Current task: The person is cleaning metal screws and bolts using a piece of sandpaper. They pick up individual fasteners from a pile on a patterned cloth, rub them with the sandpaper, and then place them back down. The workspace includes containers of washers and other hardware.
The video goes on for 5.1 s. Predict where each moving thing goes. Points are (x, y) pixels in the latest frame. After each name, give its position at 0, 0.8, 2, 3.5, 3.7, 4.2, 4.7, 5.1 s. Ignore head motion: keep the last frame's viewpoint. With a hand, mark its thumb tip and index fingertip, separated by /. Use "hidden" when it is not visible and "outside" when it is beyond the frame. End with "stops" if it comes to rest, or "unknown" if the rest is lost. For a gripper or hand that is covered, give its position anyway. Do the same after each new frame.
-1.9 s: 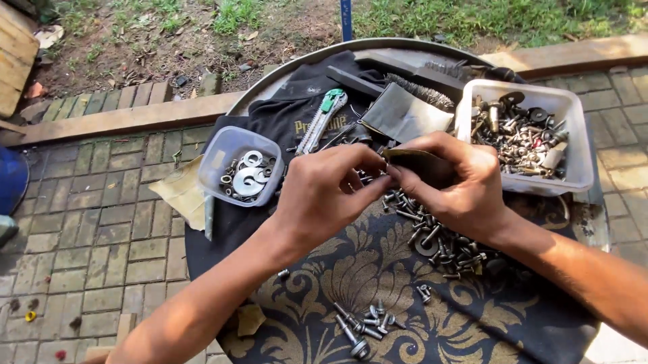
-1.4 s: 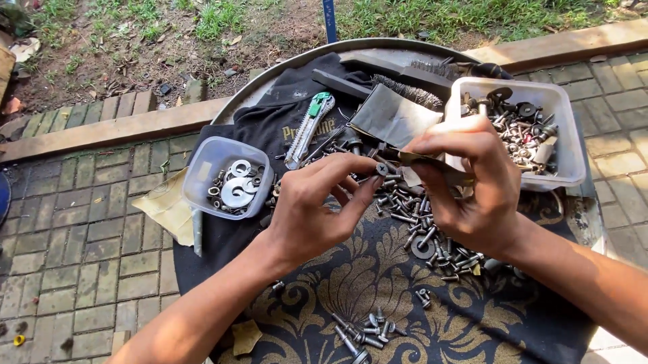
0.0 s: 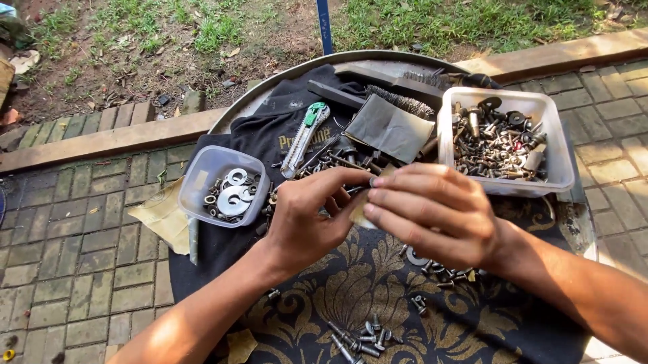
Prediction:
small yellow-backed sandpaper piece: (369, 206) (363, 217) (363, 209) (374, 188) (370, 197) (362, 222) (363, 223) (366, 203)
left hand: (367, 197)/(371, 179) (365, 196)/(368, 181) (350, 195)/(366, 180) (357, 190)/(366, 181) stops
right hand: (388, 218)/(371, 200) (379, 225)/(365, 212) (371, 219)/(367, 212) (380, 203)/(375, 191) (379, 211)/(374, 199) (379, 229)/(366, 218) (370, 220)/(369, 210) (377, 205)/(372, 199)

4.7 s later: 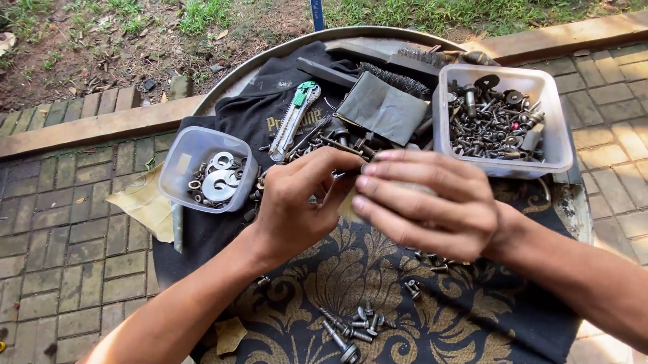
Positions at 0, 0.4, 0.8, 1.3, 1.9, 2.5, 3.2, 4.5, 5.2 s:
small yellow-backed sandpaper piece: (353, 205) (357, 184) (356, 202) (358, 185) (358, 193) (395, 130) (377, 176) (394, 172) (394, 172)
screw with wide round head: hidden hidden hidden hidden (350, 169) (327, 128) (330, 146) (392, 160) (390, 145)
left hand: (351, 176)/(359, 167) (349, 174)/(360, 167) (353, 175)/(360, 169) (351, 173)/(357, 169) (344, 169)/(344, 162) (326, 141)/(321, 136) (330, 153)/(323, 145) (380, 166)/(392, 157) (381, 153)/(385, 150)
right hand: (361, 202)/(360, 191) (368, 187)/(363, 180) (365, 196)/(361, 188) (370, 188)/(363, 183) (360, 192)/(354, 188) (399, 130)/(389, 133) (364, 188)/(365, 154) (455, 177)/(437, 170) (444, 180)/(437, 174)

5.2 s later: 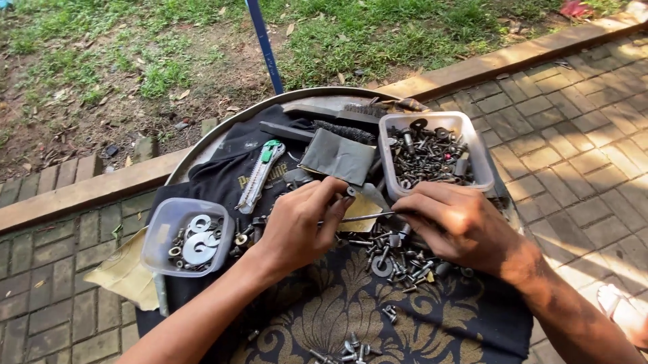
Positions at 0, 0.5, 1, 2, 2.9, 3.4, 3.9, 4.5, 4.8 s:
small yellow-backed sandpaper piece: (360, 213) (360, 213) (360, 213) (360, 213) (334, 215) (334, 224) (334, 232) (332, 243) (335, 226)
screw with wide round head: (350, 192) (349, 196) (335, 181) (306, 179) (329, 189) (333, 195) (337, 201) stops
left hand: (344, 199)/(346, 196) (343, 202)/(347, 195) (332, 193)/(331, 187) (303, 186)/(298, 184) (323, 204)/(326, 192) (319, 212)/(332, 200) (328, 209)/(332, 199) stops
right hand: (399, 215)/(392, 211) (400, 221)/(394, 219) (481, 223)/(490, 151) (371, 169)/(362, 159) (347, 212)/(338, 201) (350, 221)/(334, 208) (353, 225)/(337, 213) (346, 235)/(335, 224) (343, 225)/(337, 216)

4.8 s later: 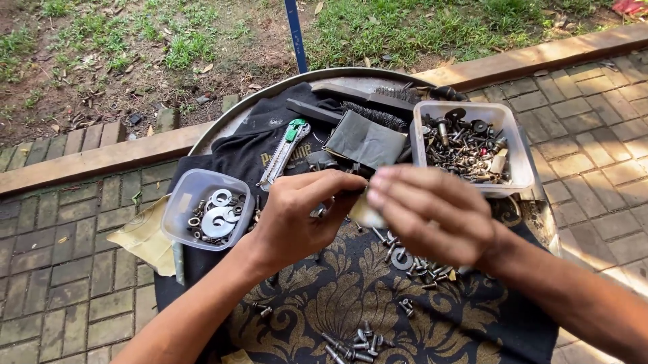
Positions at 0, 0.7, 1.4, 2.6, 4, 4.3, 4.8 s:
small yellow-backed sandpaper piece: (367, 210) (360, 236) (363, 222) (377, 198) (358, 242) (403, 179) (369, 207)
left hand: (356, 196)/(363, 185) (358, 199)/(365, 185) (358, 196)/(362, 182) (366, 199)/(363, 199) (360, 198)/(364, 196) (367, 201)/(363, 191) (353, 199)/(363, 188)
right hand: (374, 211)/(368, 201) (373, 229)/(365, 215) (371, 213)/(368, 203) (376, 209)/(373, 198) (364, 222)/(368, 216) (412, 180)/(404, 173) (373, 216)/(368, 205)

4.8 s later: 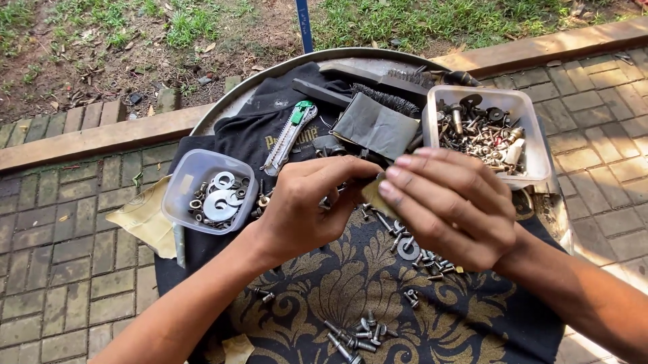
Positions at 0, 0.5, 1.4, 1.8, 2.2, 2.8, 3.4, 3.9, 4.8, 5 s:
small yellow-backed sandpaper piece: (380, 194) (383, 186) (372, 206) (380, 185) (372, 202) (385, 185) (378, 203) (382, 199) (371, 226) (374, 217)
left hand: (362, 185)/(374, 174) (370, 186)/(378, 176) (371, 185)/(377, 179) (364, 186)/(375, 175) (366, 187)/(374, 176) (368, 191)/(375, 181) (372, 192)/(375, 189) (376, 193)/(376, 189) (375, 195)/(380, 189) (370, 195)/(378, 187)
right hand: (385, 204)/(380, 192) (391, 194)/(384, 184) (388, 205)/(380, 197) (390, 195)/(383, 183) (383, 204)/(377, 196) (386, 197)/(387, 187) (387, 202)/(385, 197) (391, 206)/(387, 200) (386, 222)/(378, 213) (389, 212)/(385, 204)

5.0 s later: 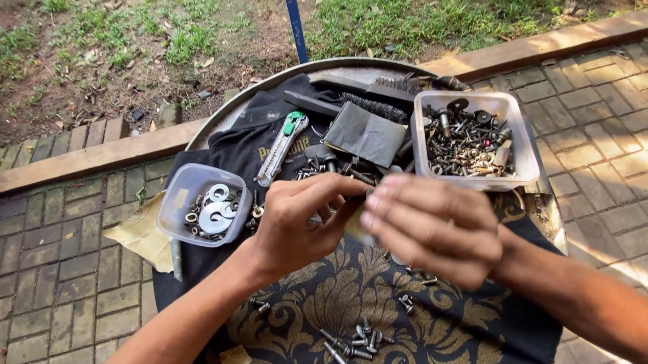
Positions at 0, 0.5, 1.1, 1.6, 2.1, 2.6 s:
small yellow-backed sandpaper piece: (358, 224) (363, 221) (353, 242) (355, 239) (353, 243) (355, 237)
right hand: (372, 219)/(368, 211) (375, 219)/(370, 210) (371, 235)/(362, 227) (369, 238)/(363, 225) (370, 238)/(362, 225) (374, 235)/(365, 223)

